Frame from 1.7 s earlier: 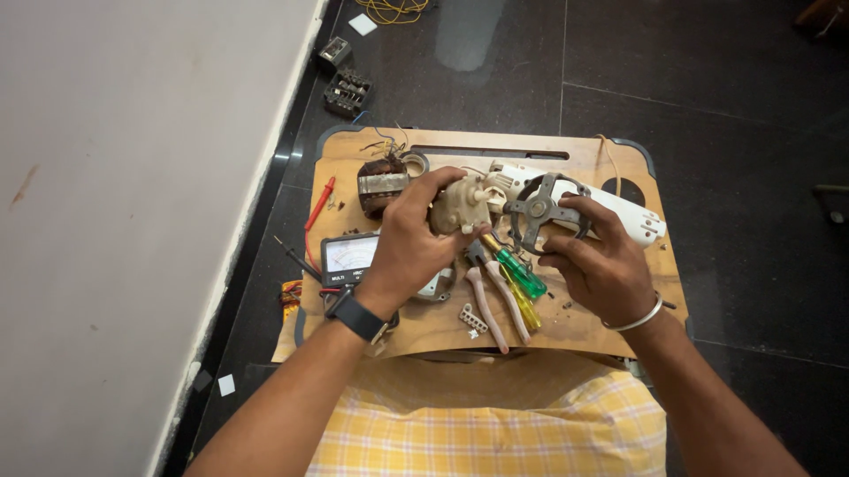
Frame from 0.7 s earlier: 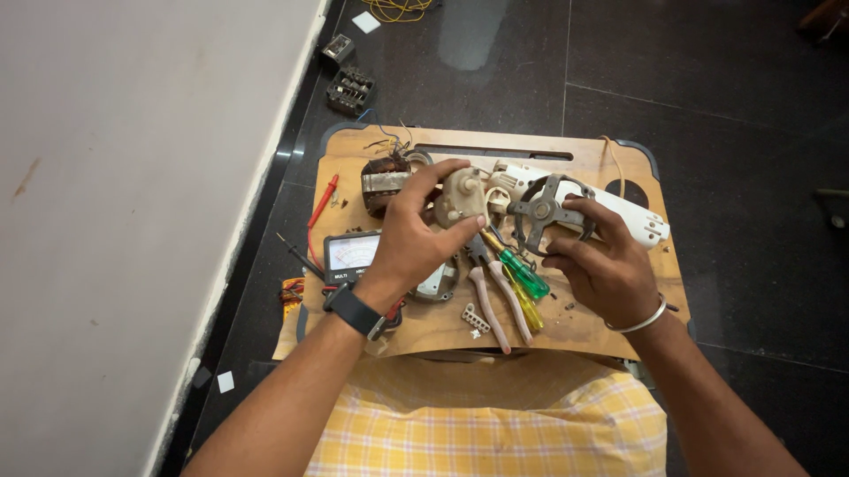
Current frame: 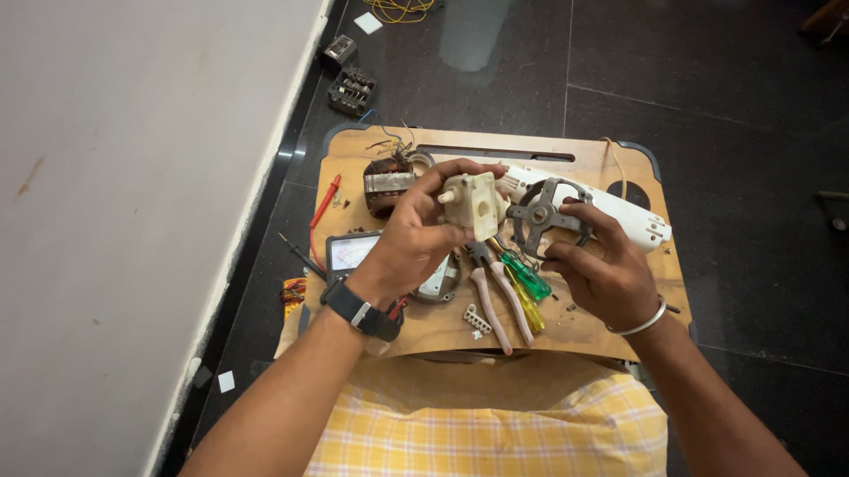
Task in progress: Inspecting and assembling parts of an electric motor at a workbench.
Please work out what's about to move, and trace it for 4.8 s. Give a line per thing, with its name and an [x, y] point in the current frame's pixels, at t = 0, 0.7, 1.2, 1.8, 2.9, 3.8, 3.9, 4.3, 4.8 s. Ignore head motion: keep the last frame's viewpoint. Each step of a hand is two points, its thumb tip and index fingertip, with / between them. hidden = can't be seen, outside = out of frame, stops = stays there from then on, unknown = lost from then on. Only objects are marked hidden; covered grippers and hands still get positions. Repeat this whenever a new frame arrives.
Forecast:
cream plastic gearbox: [472, 207] [474, 209] [484, 216] [486, 212] [500, 217] [494, 209] [495, 209] [497, 216] [497, 221]
grey metal motor end bracket with pivot joint: [545, 215] [544, 216] [541, 218] [541, 220] [534, 233] stops
left hand: [471, 240]/[482, 168] [472, 240]/[484, 169] [490, 248]/[498, 185] [493, 243]/[484, 183] [501, 248]/[511, 189] [493, 243]/[501, 182] [493, 243]/[503, 185] [496, 245]/[505, 188] [505, 250]/[513, 193]
right hand: [539, 267]/[551, 252] [539, 270]/[549, 252] [537, 270]/[547, 254] [537, 270]/[544, 254] [519, 282]/[528, 261] [514, 287]/[525, 259] stops

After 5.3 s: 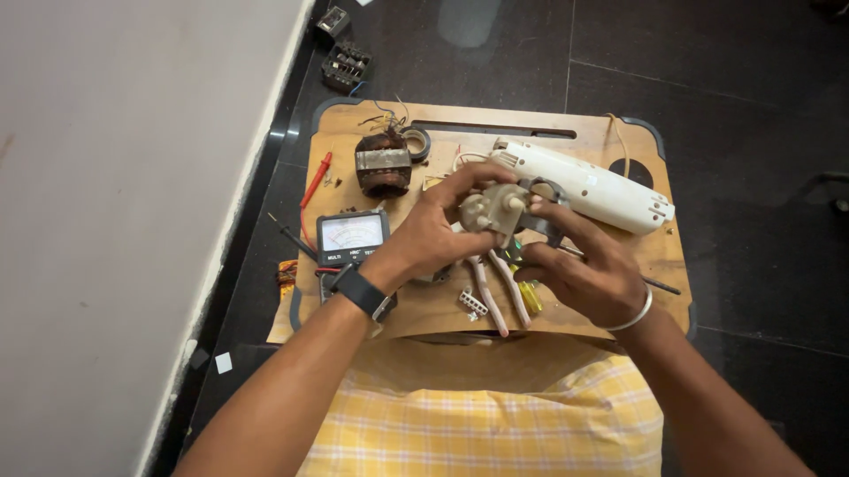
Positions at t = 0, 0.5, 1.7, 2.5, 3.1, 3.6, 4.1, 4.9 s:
cream plastic gearbox: [495, 211] [498, 212] [508, 184] [499, 182] [505, 187] [508, 194] [515, 190] [484, 151]
grey metal motor end bracket with pivot joint: [540, 212] [543, 210] [542, 178] [561, 166] [564, 172] [562, 173] [560, 174] [574, 171]
left hand: [502, 243]/[513, 182] [510, 255]/[517, 182] [527, 200]/[504, 161] [510, 188]/[497, 167] [516, 191]/[500, 187] [519, 191]/[497, 194] [533, 216]/[512, 164] [504, 172]/[473, 123]
right hand: [514, 277]/[526, 247] [517, 282]/[529, 250] [571, 190]/[571, 167] [604, 183]/[597, 164] [607, 192]/[601, 176] [604, 192]/[598, 175] [601, 195]/[595, 179] [616, 195]/[613, 178]

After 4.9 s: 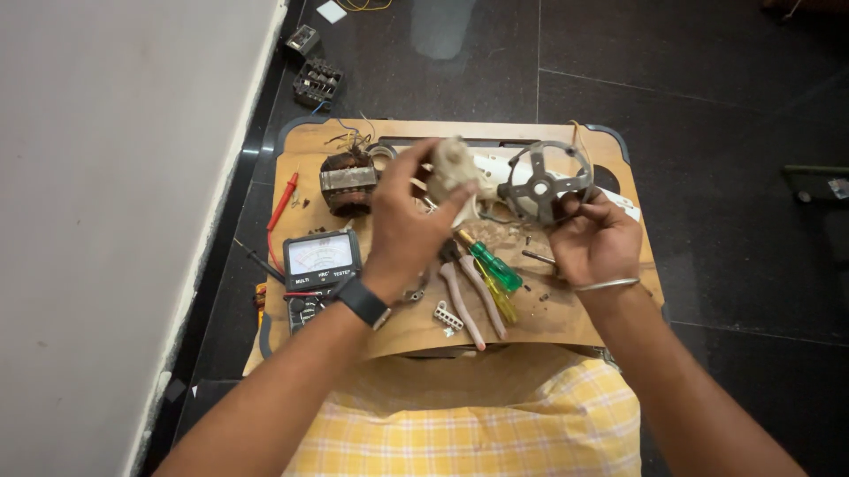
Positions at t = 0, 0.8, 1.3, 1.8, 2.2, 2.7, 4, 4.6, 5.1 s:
cream plastic gearbox: [452, 170] [447, 170] [422, 166] [429, 168] [420, 170] [424, 172] [417, 174] [412, 171] [395, 166]
grey metal motor end bracket with pivot joint: [545, 183] [529, 169] [520, 153] [488, 166] [503, 135] [488, 143] [478, 147] [471, 144] [451, 130]
left hand: [473, 190]/[440, 142] [465, 185]/[437, 147] [426, 164]/[422, 142] [422, 146]/[438, 166] [409, 148]/[428, 156] [411, 149]/[446, 164] [407, 155]/[422, 159] [402, 153]/[419, 157] [385, 145]/[412, 145]
right hand: [587, 206]/[584, 189] [580, 174]/[579, 147] [572, 126]/[556, 109] [540, 137]/[520, 121] [551, 122]/[543, 103] [541, 121]/[530, 103] [454, 218]/[455, 209] [465, 204]/[462, 195] [474, 215]/[481, 182]

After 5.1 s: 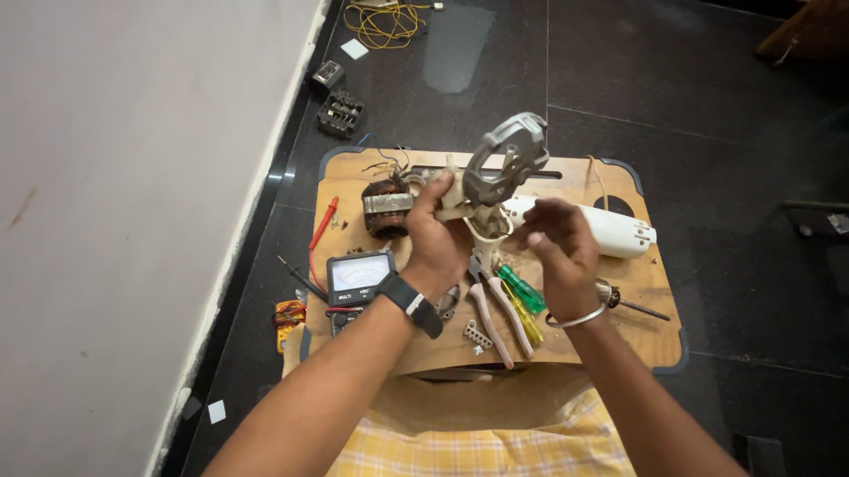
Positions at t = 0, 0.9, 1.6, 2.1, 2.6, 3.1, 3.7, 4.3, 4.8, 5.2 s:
cream plastic gearbox: [451, 193] [450, 182] [502, 291] [468, 285] [468, 277] [492, 284] [523, 236] [546, 200] [567, 223] [566, 230]
grey metal motor end bracket with pivot joint: [505, 162] [520, 123] [569, 253] [534, 267] [549, 290] [533, 281] [519, 241] [522, 238] [468, 202] [472, 206]
left hand: [443, 174]/[468, 174] [431, 159]/[451, 157] [480, 259]/[522, 249] [448, 257]/[486, 243] [460, 260]/[495, 265] [475, 252]/[513, 245] [499, 214]/[545, 224] [491, 202]/[542, 220] [409, 195]/[446, 189] [412, 202]/[475, 234]
right hand: [522, 240]/[527, 209] [553, 256]/[538, 237] [581, 310]/[575, 259] [601, 353]/[612, 331] [617, 334]/[637, 271] [612, 296]/[601, 241] [523, 243]/[512, 215] [562, 202]/[536, 206] [598, 200]/[551, 207] [602, 209]/[545, 220]

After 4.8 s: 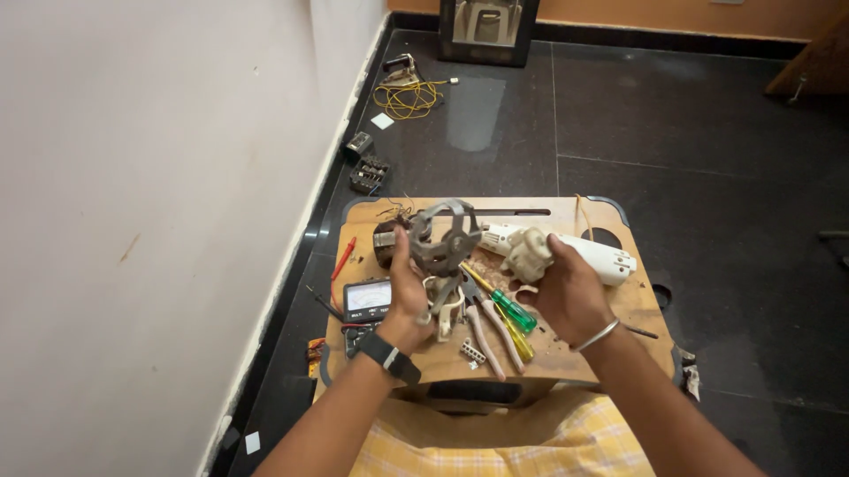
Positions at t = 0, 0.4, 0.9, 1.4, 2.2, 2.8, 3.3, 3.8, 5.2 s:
cream plastic gearbox: [528, 254] [526, 260] [502, 253] [483, 259] [467, 270] [476, 296] [464, 271] [480, 264] [471, 264]
grey metal motor end bracket with pivot joint: [444, 238] [446, 242] [444, 248] [446, 251] [456, 248] [456, 258] [436, 251] [456, 255] [460, 253]
left hand: [391, 234]/[428, 229] [393, 239]/[452, 266] [402, 247]/[439, 245] [416, 253]/[454, 273] [429, 255]/[475, 266] [443, 266]/[476, 283] [433, 267]/[460, 275] [445, 269]/[475, 291] [446, 269]/[477, 280]
right hand: [551, 234]/[515, 241] [554, 241]/[508, 253] [506, 267]/[491, 246] [492, 284]/[500, 238] [484, 283]/[490, 245] [495, 260]/[486, 268] [472, 289]/[483, 257] [495, 272]/[493, 242] [491, 274]/[503, 244]

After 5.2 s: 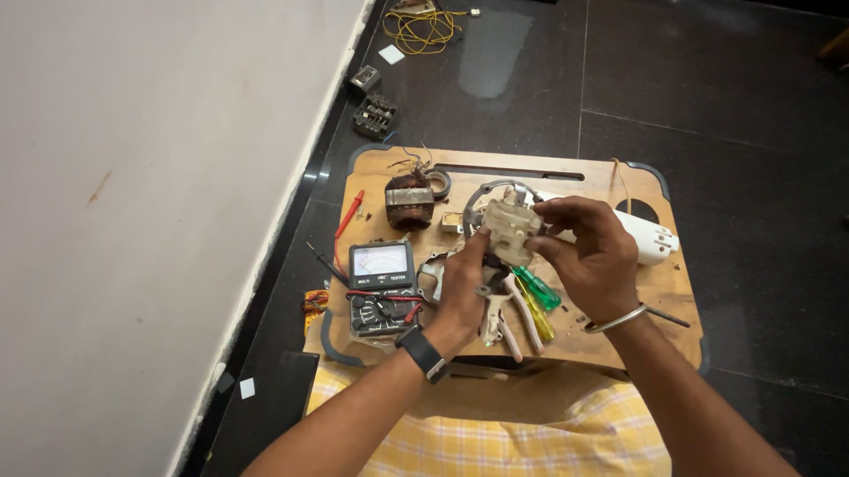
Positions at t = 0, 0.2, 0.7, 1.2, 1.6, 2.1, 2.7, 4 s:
right hand: [533, 243]/[551, 208] [539, 243]/[554, 206] [528, 249]/[559, 197] [538, 243]/[571, 201] [539, 243]/[573, 203] [540, 242]/[574, 204] [539, 242]/[575, 205] [534, 249]/[570, 211]

